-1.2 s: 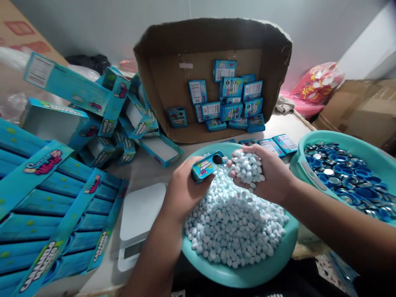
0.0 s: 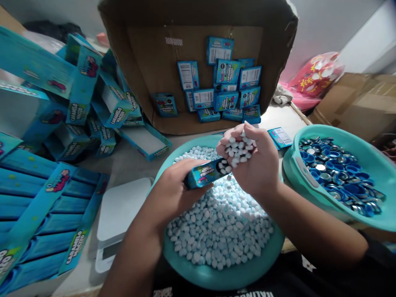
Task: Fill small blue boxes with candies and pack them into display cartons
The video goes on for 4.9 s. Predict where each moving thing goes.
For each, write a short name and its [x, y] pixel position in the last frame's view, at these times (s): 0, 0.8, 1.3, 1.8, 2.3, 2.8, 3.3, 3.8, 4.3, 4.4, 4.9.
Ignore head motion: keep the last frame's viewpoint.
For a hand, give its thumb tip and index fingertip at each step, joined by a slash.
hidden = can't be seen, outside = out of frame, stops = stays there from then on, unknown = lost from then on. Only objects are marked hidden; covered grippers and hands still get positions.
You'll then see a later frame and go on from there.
small blue candy tin: [207, 173] [196, 165] [194, 164] [195, 163] [196, 166] [198, 168] [195, 169] [196, 166] [197, 163] [194, 163] [198, 171]
handful of pale blue candies: hidden hidden hidden hidden [238, 178] [226, 153] [209, 155] hidden hidden hidden hidden
left hand: [211, 183]/[213, 165] [206, 175]/[199, 163] [203, 173]/[198, 159] [203, 173]/[199, 158] [203, 176]/[199, 159] [204, 178]/[201, 159] [203, 179]/[202, 160] [203, 177]/[199, 158] [203, 173]/[196, 155] [202, 173]/[195, 154] [205, 182]/[204, 162]
right hand: [245, 122]/[237, 137] [225, 189]/[219, 180] [219, 195]/[212, 166] [211, 192]/[207, 182] [227, 186]/[227, 174] [214, 142]/[225, 134] [214, 124]/[219, 137] unknown

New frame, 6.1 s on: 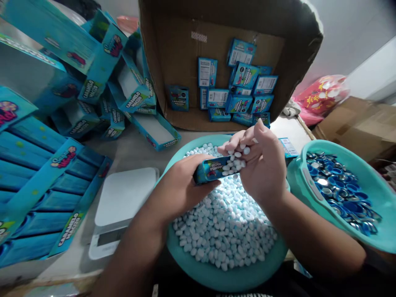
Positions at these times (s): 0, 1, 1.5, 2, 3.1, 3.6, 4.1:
small blue candy tin: [213, 170] [209, 167] [208, 166] [207, 165] [210, 164] [103, 172] [115, 194]
left hand: [219, 181]/[222, 160] [217, 177]/[213, 163] [215, 176]/[209, 162] [217, 177]/[211, 162] [218, 175]/[207, 152] [129, 170]/[108, 157] [120, 203]/[102, 181]
right hand: [256, 120]/[246, 145] [238, 143]/[226, 171] [225, 163]/[225, 168] [228, 163]/[222, 150] [246, 134]/[230, 142] [193, 245]/[182, 179] [194, 236]/[171, 231]

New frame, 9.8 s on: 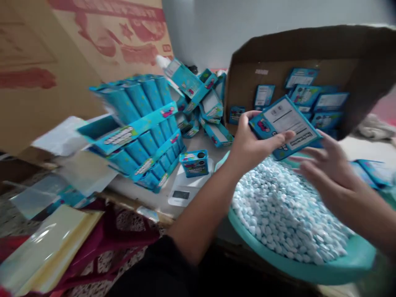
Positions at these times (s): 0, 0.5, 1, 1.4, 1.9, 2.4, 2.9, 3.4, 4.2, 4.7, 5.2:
small blue candy tin: [283, 127] [262, 157] [259, 143] [257, 146] [262, 148] [255, 144] [260, 150] [267, 159] [264, 160] stops
handful of pale blue candies: hidden hidden hidden hidden hidden hidden [303, 149] [291, 127] [287, 139] [284, 144] [288, 144]
left hand: [292, 133]/[259, 114] [270, 161]/[269, 141] [270, 149]/[257, 127] [266, 152]/[257, 137] [268, 158]/[266, 142] [263, 153]/[251, 130] [266, 159]/[257, 145] [274, 169]/[272, 151] [276, 167]/[273, 157] [275, 166]/[271, 144] [279, 163]/[273, 147]
right hand: [291, 159]/[299, 134] [273, 157]/[278, 138] [266, 191]/[267, 149] [274, 160]/[262, 163] [259, 162]/[255, 171] [274, 153]/[265, 162] [303, 127]/[297, 128] [299, 104]/[288, 110] [295, 106]/[291, 121] [288, 108]/[281, 114] [292, 102]/[288, 136]

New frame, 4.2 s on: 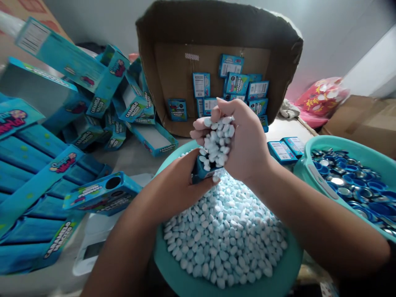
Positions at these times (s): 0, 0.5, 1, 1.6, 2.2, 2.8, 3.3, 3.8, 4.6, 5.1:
small blue candy tin: [204, 167] [200, 168] [200, 168] [208, 163] [209, 164] [199, 156] [198, 152] [202, 152] [204, 154] [207, 165]
handful of pale blue candies: [218, 142] [214, 151] [214, 154] hidden hidden hidden hidden hidden hidden hidden
handful of pale blue candies: hidden hidden hidden hidden hidden hidden hidden hidden [235, 171] [222, 132]
left hand: [218, 175]/[215, 160] [216, 175]/[210, 146] [218, 171]/[211, 150] [216, 172]/[200, 153] [217, 171]/[203, 151] [204, 156]/[182, 125] [204, 162]/[196, 152] [205, 166]/[198, 149] [204, 168]/[198, 149] [206, 175]/[206, 160]
right hand: [217, 96]/[217, 118] [208, 101]/[200, 110] [206, 91]/[211, 143] [200, 105]/[192, 126] [224, 153]/[227, 162] [199, 245]/[213, 173] [214, 186]/[217, 155] unknown

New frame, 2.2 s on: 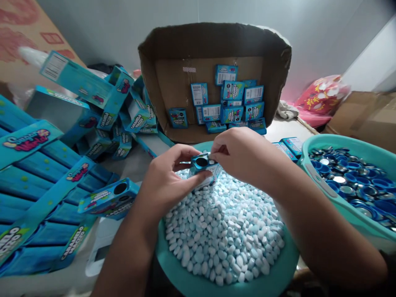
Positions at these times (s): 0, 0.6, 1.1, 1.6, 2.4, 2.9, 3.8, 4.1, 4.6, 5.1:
small blue candy tin: [204, 167] [195, 160] [195, 156] [199, 157] [201, 159] [204, 169] [205, 171] [204, 171] [206, 170] [208, 166]
handful of pale blue candies: hidden hidden hidden hidden [227, 173] [213, 138] [208, 147] [205, 151] hidden hidden
left hand: [212, 173]/[199, 156] [199, 160]/[178, 133] [201, 166]/[194, 157] [202, 169]/[195, 154] [201, 172]/[196, 153] [203, 178]/[203, 164] [208, 180]/[203, 164] [207, 180]/[204, 164] [208, 178]/[205, 162] [208, 174]/[205, 155]
right hand: [218, 157]/[221, 165] [196, 243]/[209, 176] [212, 188]/[216, 159] unknown

